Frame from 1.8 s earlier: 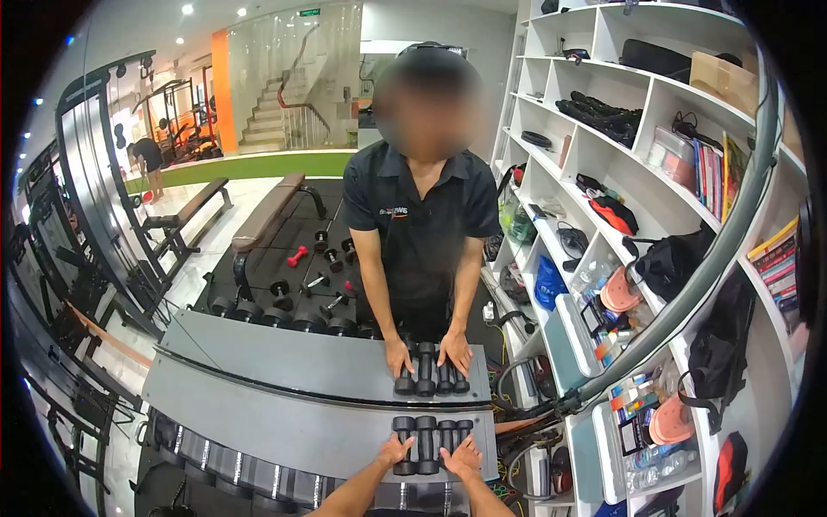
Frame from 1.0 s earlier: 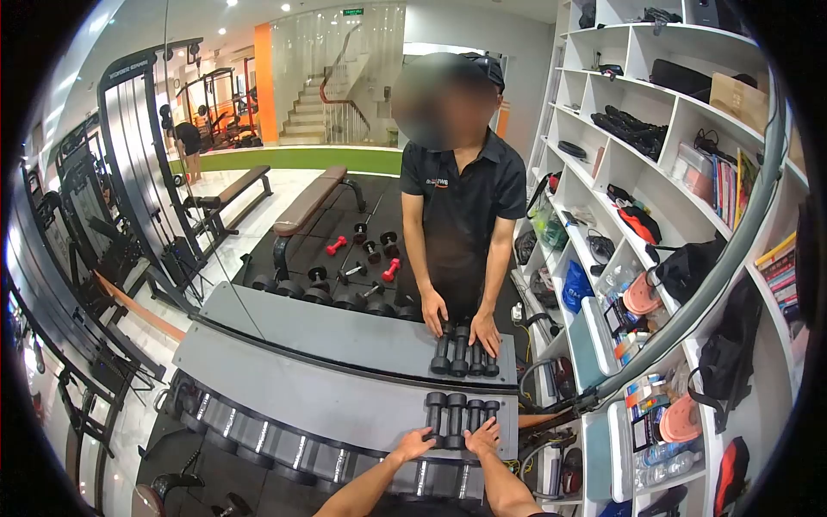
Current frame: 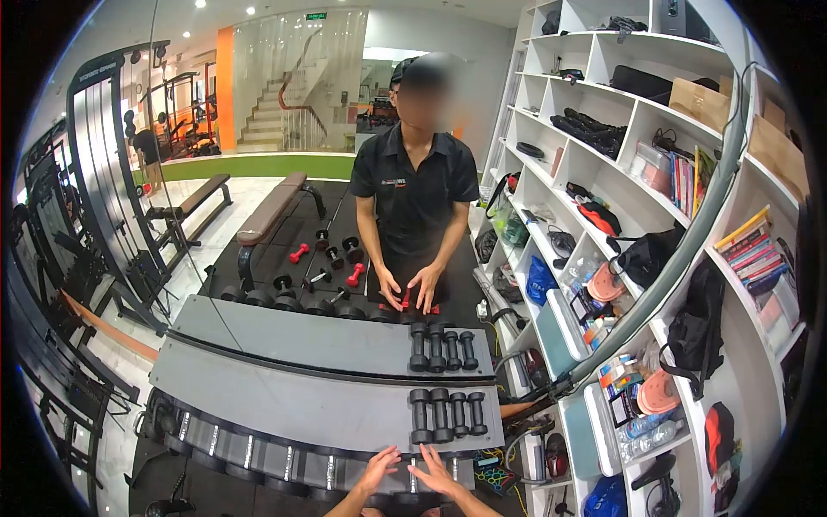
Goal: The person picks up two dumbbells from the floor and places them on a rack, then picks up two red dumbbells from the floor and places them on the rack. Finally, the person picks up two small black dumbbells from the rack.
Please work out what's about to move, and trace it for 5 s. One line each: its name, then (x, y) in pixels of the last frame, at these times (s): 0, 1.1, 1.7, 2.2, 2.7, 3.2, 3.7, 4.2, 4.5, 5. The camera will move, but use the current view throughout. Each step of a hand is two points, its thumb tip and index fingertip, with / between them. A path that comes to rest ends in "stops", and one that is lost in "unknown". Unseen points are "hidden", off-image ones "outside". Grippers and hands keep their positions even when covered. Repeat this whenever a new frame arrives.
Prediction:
left hand: (394, 452)/(395, 447) outside/(398, 507) outside/(380, 515) outside/(386, 503) (438, 491)/(427, 474) (451, 474)/(435, 459) (448, 477)/(432, 463) (443, 487)/(425, 473) (438, 494)/(420, 480) (408, 512)/(391, 494)
right hand: (409, 467)/(423, 444) outside/(421, 495) outside/(410, 501) outside/(420, 497) (472, 448)/(481, 430) (475, 417)/(485, 408) (470, 417)/(475, 413) (468, 417)/(476, 414) (469, 421)/(480, 411) (451, 454)/(457, 433)

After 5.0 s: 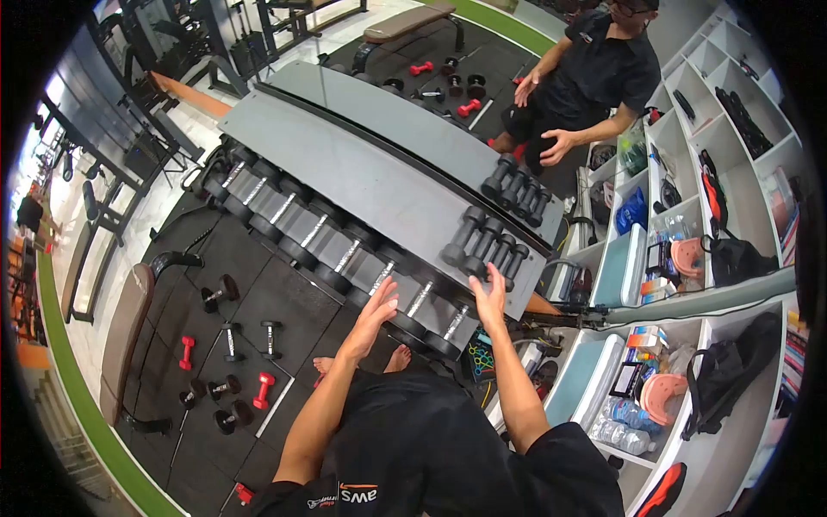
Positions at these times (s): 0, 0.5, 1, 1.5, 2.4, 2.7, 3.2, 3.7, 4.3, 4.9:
left hand: (392, 303)/(390, 279) (272, 330)/(277, 309) (208, 370)/(208, 350) (186, 404)/(185, 387) (158, 380)/(162, 378) (157, 395)/(164, 393) (144, 405)/(151, 401) (146, 409)/(153, 407) (155, 392)/(164, 398) (183, 395)/(192, 398)
right hand: (471, 281)/(490, 264) (339, 331)/(339, 288) (232, 364)/(217, 328) (201, 387)/(183, 359) (159, 306)/(147, 296) (154, 310)/(145, 306) (134, 325)/(131, 322) (118, 309)/(124, 315) (103, 323)/(110, 337) (122, 344)/(132, 357)

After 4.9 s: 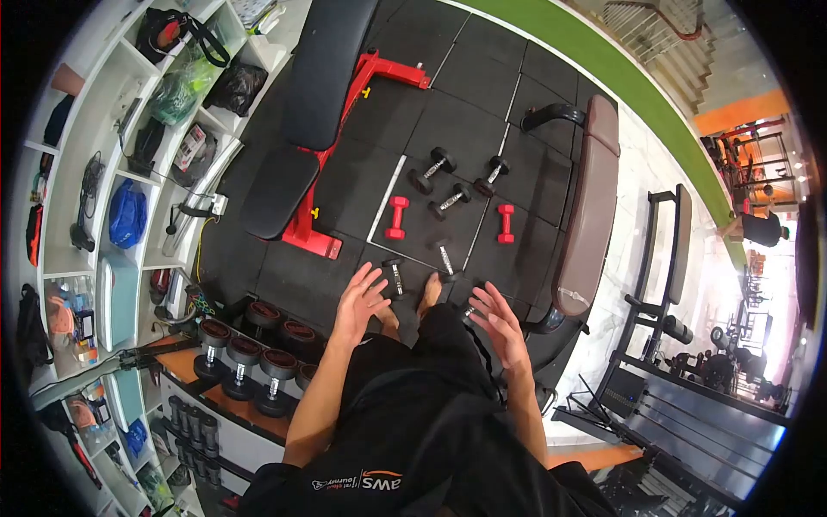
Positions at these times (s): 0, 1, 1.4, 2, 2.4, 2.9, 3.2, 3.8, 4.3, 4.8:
black 2.5 kg dumbbell with chrome handle: (397, 278) (397, 278) (396, 277) (391, 262) stops
black 2.5 kg dumbbell with chrome handle: (450, 202) (450, 202) (450, 202) (450, 202) (451, 203) (451, 206) (447, 209) (437, 264) (435, 265) (444, 263)
left hand: (363, 282)/(370, 265) (409, 275)/(392, 271) (403, 275)/(395, 276) (392, 252)/(392, 259) (390, 259)/(392, 263) (388, 258)/(390, 262) (390, 260)/(392, 264) (389, 257)/(390, 260) (398, 262)/(393, 267) (405, 260)/(395, 264)
right hand: (492, 317)/(488, 285) (463, 215)/(448, 213) (444, 210)/(438, 209) (449, 201)/(454, 202) (452, 191)/(448, 195) (449, 194)/(452, 201) (445, 198)/(449, 204) (430, 257)/(434, 260) stops

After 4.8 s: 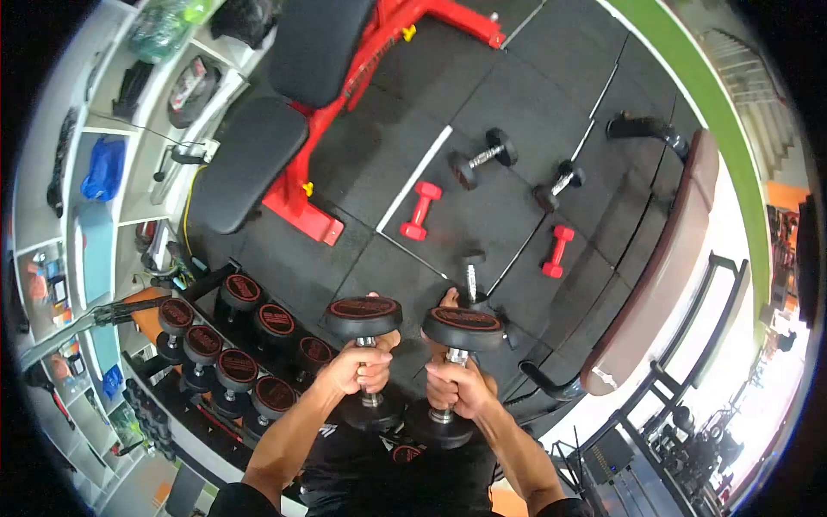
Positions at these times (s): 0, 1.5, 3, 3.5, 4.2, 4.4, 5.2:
black 2.5 kg dumbbell with chrome handle: (367, 363) outside outside outside (170, 515) (170, 505) (182, 495)
black 2.5 kg dumbbell with chrome handle: (452, 376) hidden (106, 462) (123, 474) (125, 471) (124, 480) (150, 475)
left hand: (387, 355)/(369, 357) outside (151, 510)/(149, 507) (164, 514)/(162, 512) (162, 513)/(160, 513) (160, 501)/(158, 501) (173, 491)/(175, 494)

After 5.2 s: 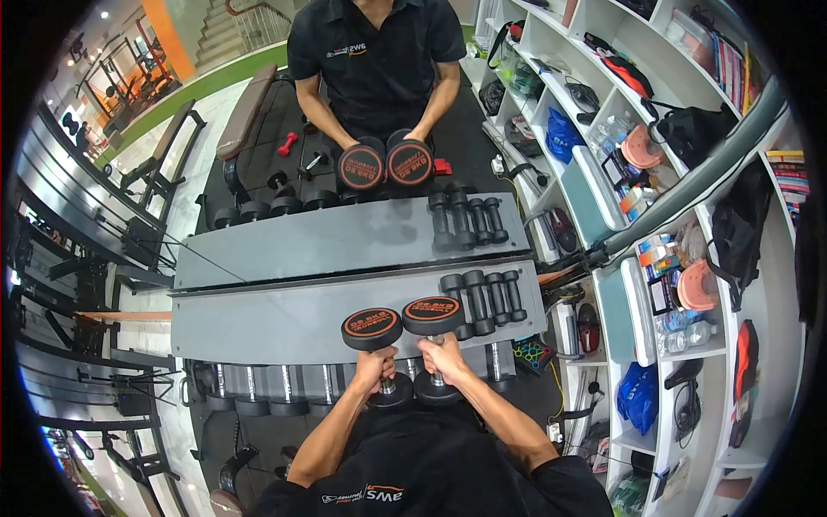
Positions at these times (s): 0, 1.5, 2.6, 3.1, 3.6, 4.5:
black 2.5 kg dumbbell with chrome handle: (380, 359) (382, 314) stops
black 2.5 kg dumbbell with chrome handle: (435, 350) (427, 314) stops
left hand: (395, 348)/(389, 355) (394, 305)/(389, 307) (387, 302)/(385, 308) stops
right hand: (417, 342)/(428, 351) (416, 307)/(416, 310) stops

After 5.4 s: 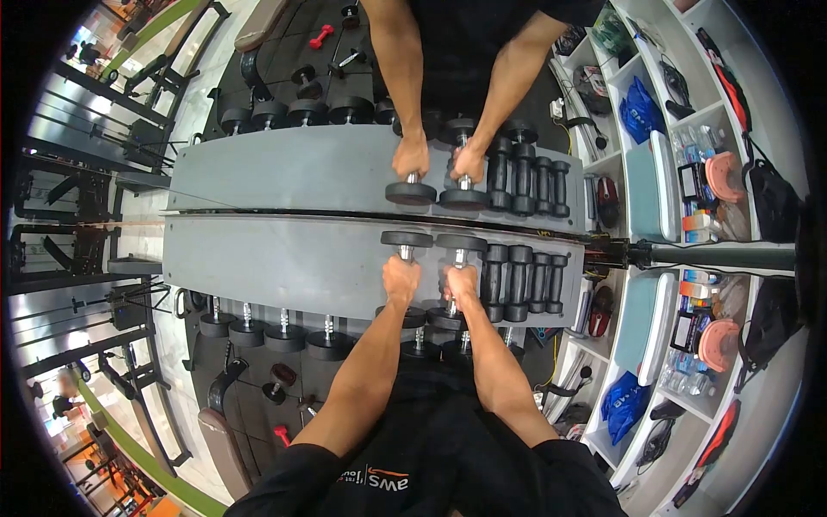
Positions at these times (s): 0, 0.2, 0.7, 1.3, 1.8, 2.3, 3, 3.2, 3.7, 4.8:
left hand: (411, 262)/(407, 265) (412, 263)/(409, 267) (413, 263)/(407, 266) (413, 261)/(405, 264) (417, 267)/(405, 265) (415, 321)/(394, 284) (349, 421)/(332, 387) (354, 442)/(330, 414) unknown
right hand: (446, 270)/(448, 275) (445, 270)/(447, 276) (447, 268)/(447, 276) (439, 263)/(451, 274) (440, 351)/(452, 332) (433, 396)/(447, 372) (401, 428)/(398, 381) (383, 457)/(366, 412) (342, 494)/(308, 464) outside

